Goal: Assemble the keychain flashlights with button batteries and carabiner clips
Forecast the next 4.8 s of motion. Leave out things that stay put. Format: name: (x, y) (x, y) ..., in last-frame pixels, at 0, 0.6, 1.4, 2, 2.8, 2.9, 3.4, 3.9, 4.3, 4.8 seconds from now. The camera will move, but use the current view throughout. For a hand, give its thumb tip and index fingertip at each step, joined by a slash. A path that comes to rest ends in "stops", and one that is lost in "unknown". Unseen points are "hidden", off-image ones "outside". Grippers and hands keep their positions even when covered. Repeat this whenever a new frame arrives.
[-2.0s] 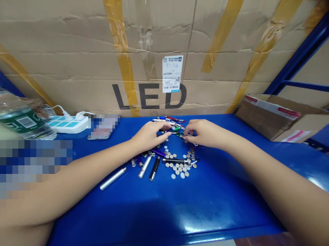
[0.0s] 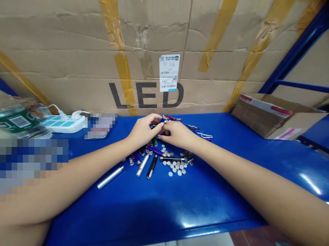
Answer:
blue flashlight tube: (162, 121) (164, 122) (167, 127) (159, 116) (162, 118) (162, 118) (166, 125) (168, 127) (169, 127) (169, 131)
silver flashlight end cap with ring: hidden hidden hidden hidden hidden hidden (175, 122) (174, 124) (175, 127) (174, 129)
left hand: (162, 124)/(162, 120) (163, 125)/(164, 121) (167, 131)/(169, 126) (160, 120)/(160, 117) (163, 122)/(162, 119) (163, 123)/(162, 119) (165, 128)/(167, 124) (167, 130)/(171, 125) (167, 128)/(172, 125) (166, 131)/(169, 135)
right hand: (161, 136)/(163, 138) (163, 138)/(166, 141) (173, 126)/(171, 128) (168, 139)/(165, 140) (151, 150)/(151, 151) (151, 149)/(151, 151) (175, 124)/(176, 126) (175, 124)/(175, 125) (176, 128)/(176, 128) (176, 132)/(176, 133)

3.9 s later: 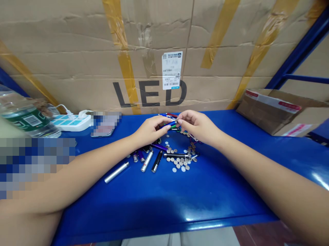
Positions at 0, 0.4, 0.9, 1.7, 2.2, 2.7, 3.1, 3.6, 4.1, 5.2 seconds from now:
silver flashlight end cap with ring: (177, 122) (178, 124) (177, 127) (177, 129) (177, 127) (175, 129) stops
left hand: (170, 127)/(174, 123) (170, 126)/(175, 123) (170, 128)/(173, 133) (170, 132)/(174, 127) (171, 125)/(171, 128) (172, 128)/(166, 131) (174, 130)/(167, 134) (174, 133)/(173, 132) stops
right hand: (178, 121)/(178, 122) (179, 126)/(179, 126) (179, 129)/(179, 131) (177, 129)/(179, 134) (177, 128)/(180, 132) (176, 128)/(180, 133) (175, 130)/(180, 136) (177, 130)/(181, 136) (208, 129)/(208, 131) (192, 125)/(195, 127)

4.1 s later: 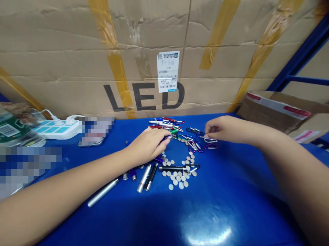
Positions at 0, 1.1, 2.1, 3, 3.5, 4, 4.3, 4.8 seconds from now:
blue flashlight tube: (168, 137) (167, 139) (163, 140) (167, 137) (162, 130) (159, 125) (158, 132) (158, 132)
silver flashlight end cap with ring: (171, 137) (171, 138) (166, 138) (172, 136) (171, 129) (167, 126) hidden hidden
blue carabiner clip: (192, 130) (189, 130) (170, 143) (175, 132) (178, 128) (174, 125) hidden hidden
left hand: (169, 139)/(170, 138) (169, 141)/(170, 139) (169, 141)/(162, 146) (168, 138)/(167, 142) (165, 133)/(166, 130) (158, 126)/(161, 123) (147, 134)/(150, 135) (140, 145)/(142, 148)
right hand: (207, 136)/(208, 138) (190, 133)/(193, 135) (173, 146)/(178, 145) (175, 136)/(180, 137) (181, 133)/(184, 134) (181, 126)/(178, 126) (182, 129)/(178, 128) (177, 143)/(173, 142)

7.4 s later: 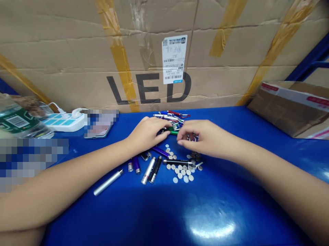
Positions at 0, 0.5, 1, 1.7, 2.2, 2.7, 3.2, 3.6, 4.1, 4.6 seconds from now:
silver button battery: hidden hidden hidden hidden hidden hidden (174, 146) (174, 146) (178, 136) (178, 131)
right hand: (181, 141)/(178, 142) (173, 153)/(170, 154) (179, 128)/(179, 129) (185, 130)/(176, 131) (170, 144)/(169, 145) (172, 144)/(172, 147) (175, 143)/(174, 145) (178, 146)/(174, 149) (180, 136)/(181, 139) (179, 129)/(180, 130)

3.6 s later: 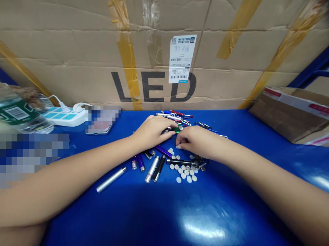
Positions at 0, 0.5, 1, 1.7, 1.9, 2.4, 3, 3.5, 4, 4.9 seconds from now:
green flashlight tube: (176, 129) (176, 131) (178, 132) (175, 127) (175, 127) (176, 129) (178, 130) (176, 128) (175, 124) (172, 120)
silver button battery: (177, 146) (182, 136) (183, 131) hidden hidden hidden hidden hidden hidden hidden
silver button battery: hidden hidden (178, 157) (178, 157) (177, 157) (180, 141) (183, 129) hidden hidden hidden
left hand: (174, 133)/(177, 129) (175, 133)/(177, 130) (175, 134)/(178, 130) (173, 130)/(176, 125) (173, 130)/(177, 125) (175, 133)/(177, 129) (175, 134)/(178, 130) (175, 132)/(178, 129) (174, 129)/(178, 125) (170, 125)/(175, 119)
right hand: (181, 146)/(177, 149) (184, 136)/(185, 139) (184, 129)/(185, 130) (185, 153)/(181, 154) (182, 156)/(177, 158) (183, 143)/(181, 142) (187, 130)/(184, 127) (186, 131)/(181, 129) (187, 129)/(180, 124) (169, 144)/(165, 146)

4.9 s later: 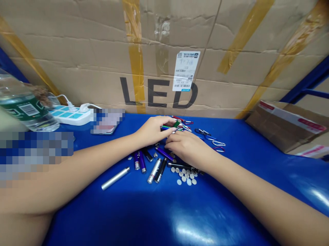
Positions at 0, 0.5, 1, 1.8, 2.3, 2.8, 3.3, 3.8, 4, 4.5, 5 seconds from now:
green flashlight tube: (175, 124) (178, 133) (178, 132) (180, 130) (179, 132) (179, 134) (176, 138) stops
silver flashlight end cap with ring: hidden (184, 131) (186, 131) (186, 129) (185, 133) (185, 135) (180, 139) (182, 134) (181, 135) hidden hidden
left hand: (173, 129)/(177, 124) (176, 136)/(179, 135) (176, 135)/(182, 133) (176, 132)/(179, 132) (176, 134)/(180, 132) (176, 136)/(179, 133) (175, 138)/(178, 137) (180, 137)/(179, 137) (178, 137)/(178, 138) (180, 141)/(179, 139) (182, 141)/(177, 138)
right hand: (171, 147)/(167, 150) (186, 133)/(184, 131) (186, 133)/(186, 132) (188, 132)/(187, 136) (188, 135)/(185, 137) (192, 137)/(187, 139) (183, 142)/(185, 147) (186, 136)/(187, 138) (191, 135)/(182, 135) (184, 138)/(184, 142) (187, 138)/(185, 139)

